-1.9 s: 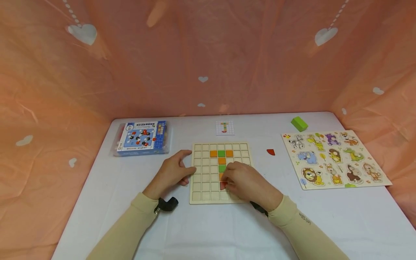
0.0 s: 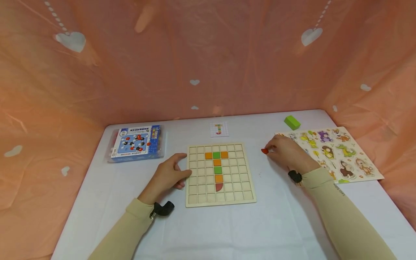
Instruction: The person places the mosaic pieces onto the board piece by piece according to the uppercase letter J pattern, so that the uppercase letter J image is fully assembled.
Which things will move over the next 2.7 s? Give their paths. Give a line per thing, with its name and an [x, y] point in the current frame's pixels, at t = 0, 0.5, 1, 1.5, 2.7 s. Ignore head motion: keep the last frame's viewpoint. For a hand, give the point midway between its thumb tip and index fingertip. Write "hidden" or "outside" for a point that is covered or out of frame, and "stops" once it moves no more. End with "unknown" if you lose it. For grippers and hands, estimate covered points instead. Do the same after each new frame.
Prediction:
red quarter-circle mosaic piece: [265, 151] [255, 155] [227, 170] [211, 186] [209, 186]
right hand: [265, 152] [255, 157] [227, 173] [211, 188] [210, 188]

